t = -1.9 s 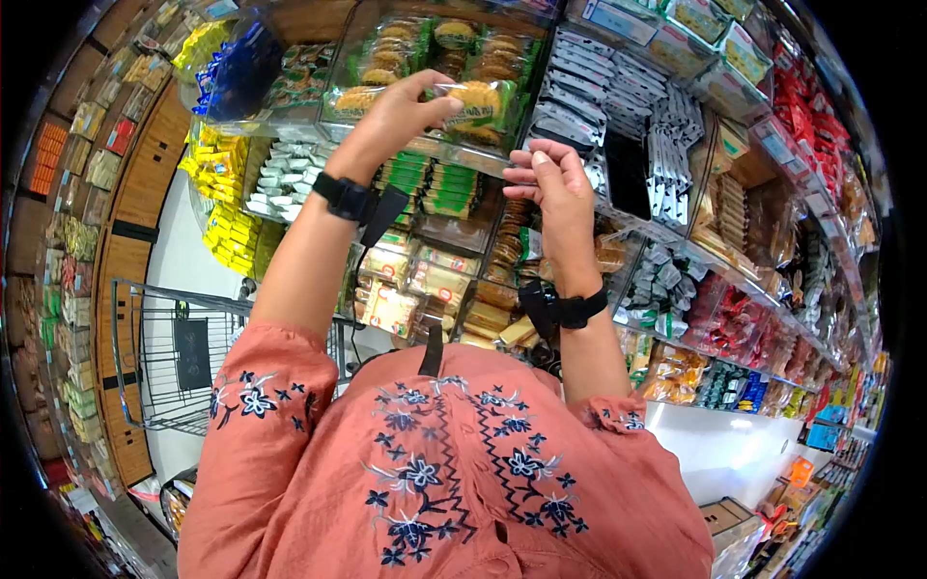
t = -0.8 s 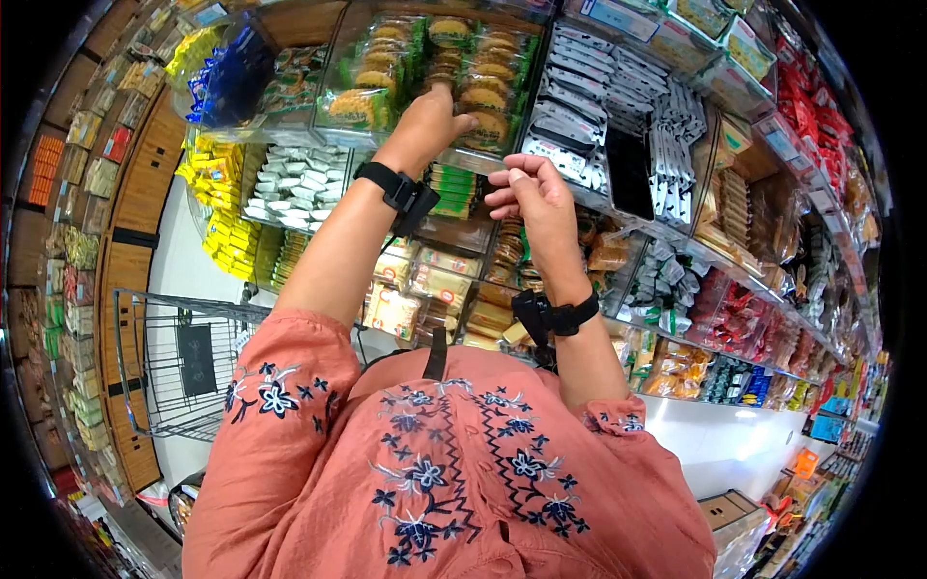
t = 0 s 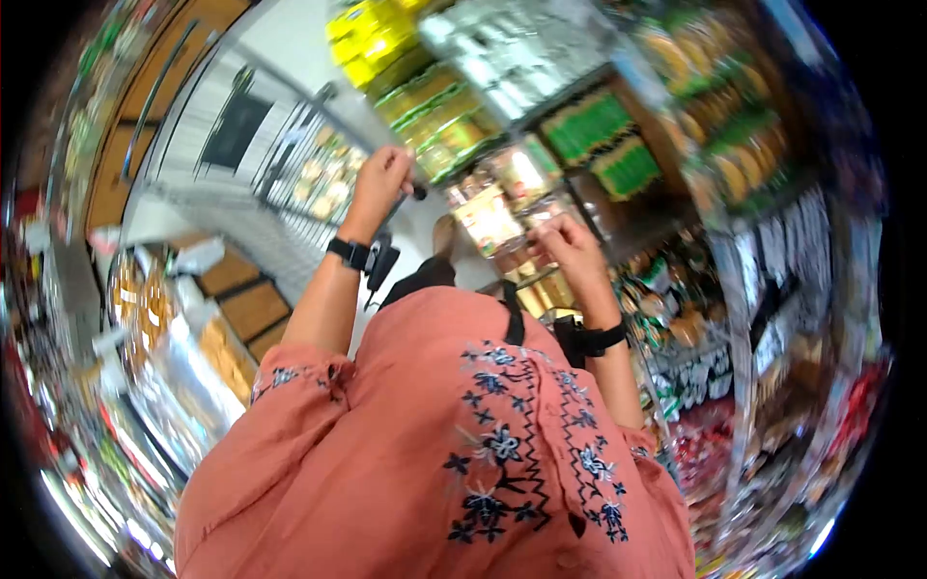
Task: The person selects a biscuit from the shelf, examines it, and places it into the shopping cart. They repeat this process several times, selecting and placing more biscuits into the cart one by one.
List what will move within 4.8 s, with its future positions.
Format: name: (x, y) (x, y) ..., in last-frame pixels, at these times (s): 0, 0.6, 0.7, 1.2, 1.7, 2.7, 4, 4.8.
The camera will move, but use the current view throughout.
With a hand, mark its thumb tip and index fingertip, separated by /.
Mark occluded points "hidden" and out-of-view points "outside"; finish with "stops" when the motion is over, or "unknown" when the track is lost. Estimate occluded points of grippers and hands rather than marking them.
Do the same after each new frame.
green-wrapped round biscuit: hidden (319, 202) (319, 202) (327, 202) (328, 206) (604, 169) (733, 189) (731, 184)
left hand: (410, 154)/(411, 165) (320, 210)/(307, 208) (326, 209)/(311, 200) (341, 210)/(316, 195) (337, 205)/(319, 207) (584, 115)/(611, 159) (726, 170)/(721, 144) (511, 146)/(511, 145)
right hand: (542, 228)/(537, 234) (426, 202)/(426, 209) (418, 202)/(419, 210) (394, 210)/(393, 216) (391, 203)/(392, 208) (657, 188)/(644, 180) (755, 233)/(758, 224) (599, 240)/(600, 232)

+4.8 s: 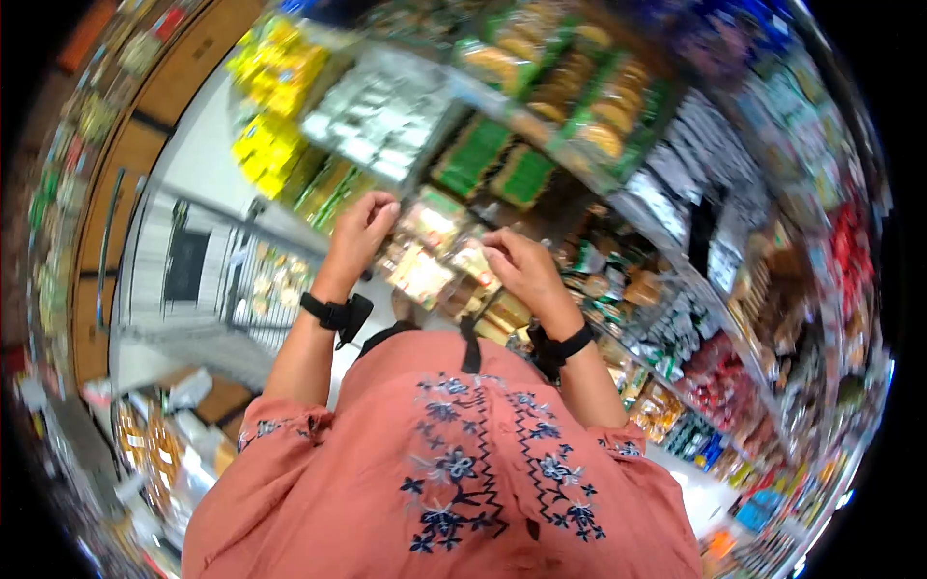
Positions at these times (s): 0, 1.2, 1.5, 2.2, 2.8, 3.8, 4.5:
green-wrapped round biscuit: hidden (286, 291) (286, 288) (248, 258) (456, 201) (596, 45) (595, 43)
left hand: (392, 208)/(394, 206) (298, 288)/(276, 293) (300, 287)/(280, 294) (229, 257)/(251, 241) (437, 174)/(450, 170) (587, 47)/(571, 30) (597, 40)/(590, 32)
right hand: (491, 253)/(492, 245) (349, 288)/(353, 292) (354, 292)/(357, 294) (360, 265)/(359, 268) (494, 203)/(491, 192) (640, 155)/(652, 140) (637, 154)/(650, 139)

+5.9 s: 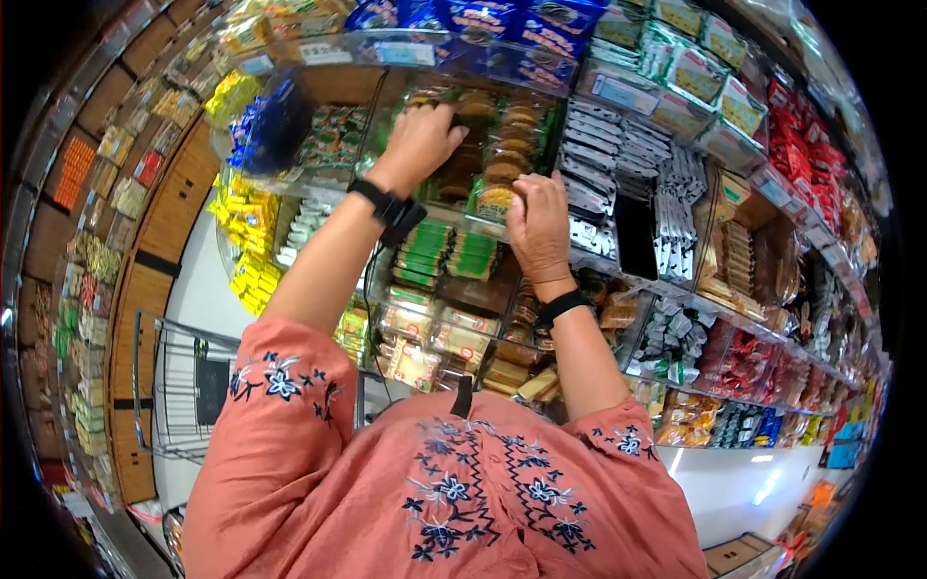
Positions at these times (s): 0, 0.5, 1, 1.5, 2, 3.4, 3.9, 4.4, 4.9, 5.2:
green-wrapped round biscuit: hidden hidden (306, 385) (310, 380) (313, 396) (432, 266) (468, 267) (463, 267) (450, 269) (445, 273)
left hand: (459, 134)/(451, 115) (250, 359)/(244, 357) (298, 403)/(284, 401) (327, 375)/(301, 382) (320, 393)/(320, 402) (397, 277)/(406, 266) (430, 256)/(438, 258) (423, 255)/(433, 259) (408, 256)/(420, 259) (404, 259)/(414, 264)
right hand: (520, 200)/(520, 185) (393, 288)/(387, 275) (352, 374)/(354, 371) (363, 386)/(365, 386) (366, 389)/(368, 390) (470, 255)/(435, 258) (516, 255)/(467, 263) (509, 256)/(474, 268) (499, 259)/(478, 263) (489, 266)/(473, 270)

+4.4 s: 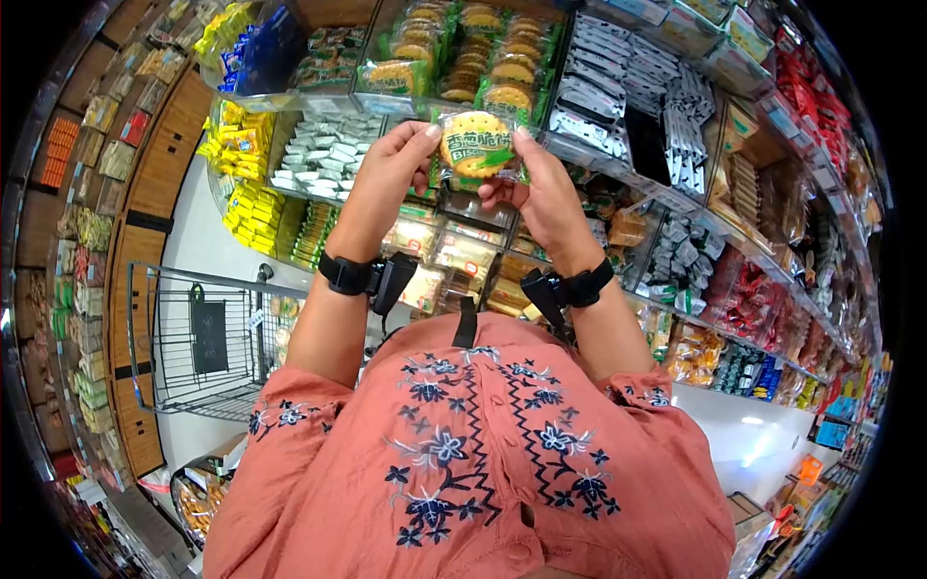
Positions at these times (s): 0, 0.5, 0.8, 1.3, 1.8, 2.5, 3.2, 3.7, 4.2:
green-wrapped round biscuit: (477, 145) (462, 147) (457, 151) (463, 152) (475, 97) (476, 16) (476, 17) (480, 23) (475, 28)
left hand: (434, 130)/(444, 138) (417, 135)/(430, 140) (412, 139)/(423, 146) (416, 140)/(424, 137) (461, 90)/(456, 84) (473, 24)/(461, 18) (469, 25)/(476, 10) (471, 27)/(491, 7) (447, 46)/(437, 25)
right hand: (526, 132)/(487, 148) (516, 135)/(492, 143) (505, 141)/(487, 149) (508, 142)/(493, 152) (520, 98)/(509, 95) (528, 95)/(526, 78) (527, 99)/(525, 79) (524, 98)/(521, 81) (524, 96)/(518, 84)

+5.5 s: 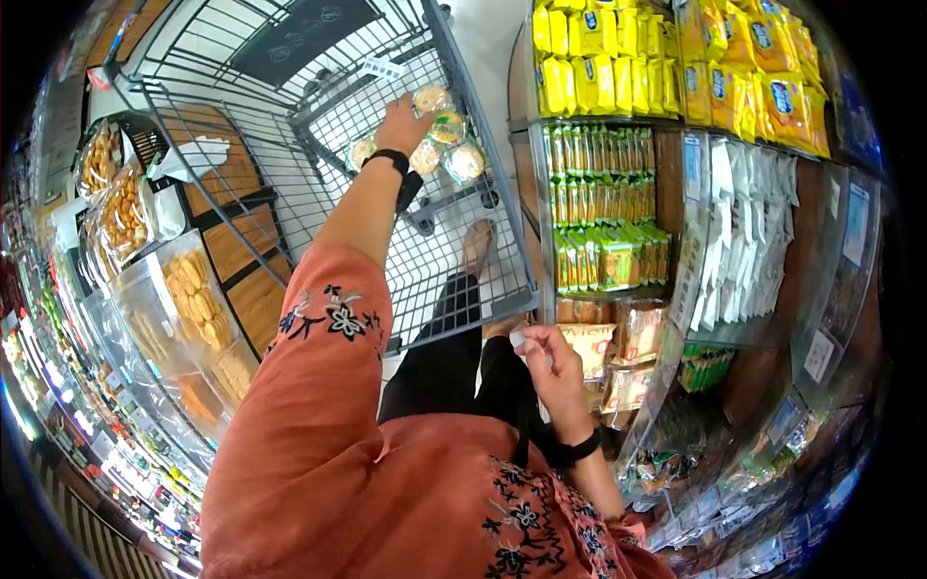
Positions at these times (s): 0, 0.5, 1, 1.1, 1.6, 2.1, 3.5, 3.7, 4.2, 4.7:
green-wrapped round biscuit: (430, 100) (438, 98) (409, 150) (413, 175) (685, 470) (702, 512) (821, 405) (820, 397) (818, 382) (799, 375)
left hand: (432, 116)/(409, 93) (453, 105)/(436, 88) (392, 142)/(415, 137) (383, 176)/(427, 159) (692, 512)/(702, 489) (707, 560)/(703, 544) (808, 456)/(815, 448) (809, 447)/(816, 442) (808, 436)/(812, 437) (791, 510)/(808, 497)
right hand: (530, 345)/(526, 337) (534, 340)/(530, 335) (561, 368)/(554, 362) (570, 383)/(564, 376) (686, 530)/(696, 506) (692, 556)/(696, 543) (723, 531)/(732, 533) stops

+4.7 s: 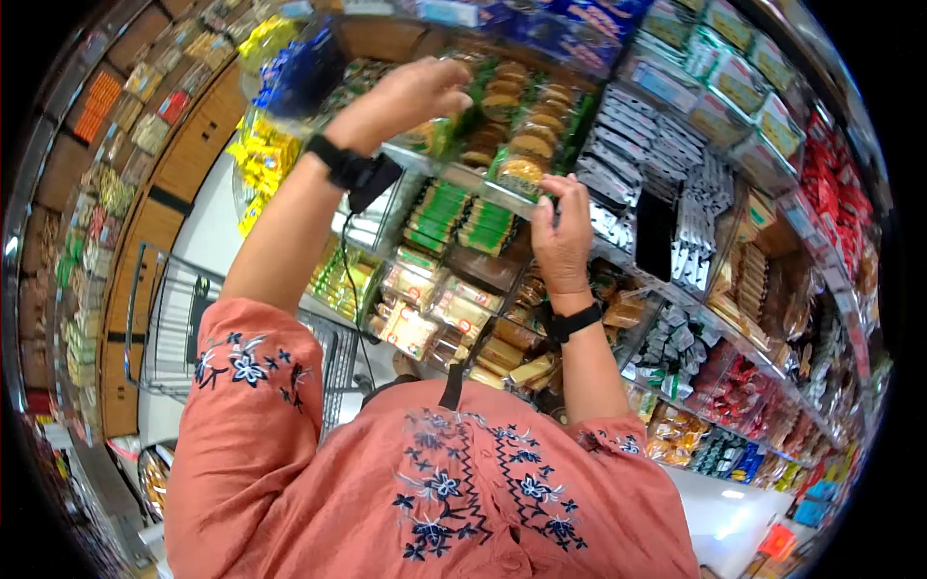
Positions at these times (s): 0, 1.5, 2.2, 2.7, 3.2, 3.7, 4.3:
pair of green-wrapped round biscuits: hidden (277, 354) (269, 343) (302, 290) (417, 300) (435, 291) (438, 253)
left hand: (464, 99)/(462, 75) (283, 353)/(269, 343) (259, 343)/(273, 344) (267, 288)/(318, 281) (382, 269)/(431, 288) (415, 270)/(425, 264) (424, 236)/(429, 225)
right hand: (549, 200)/(548, 186) (308, 343)/(312, 342) (315, 344)/(317, 341) (336, 289)/(338, 277) (464, 284)/(457, 277) (479, 279)/(471, 277) (481, 245)/(473, 241)

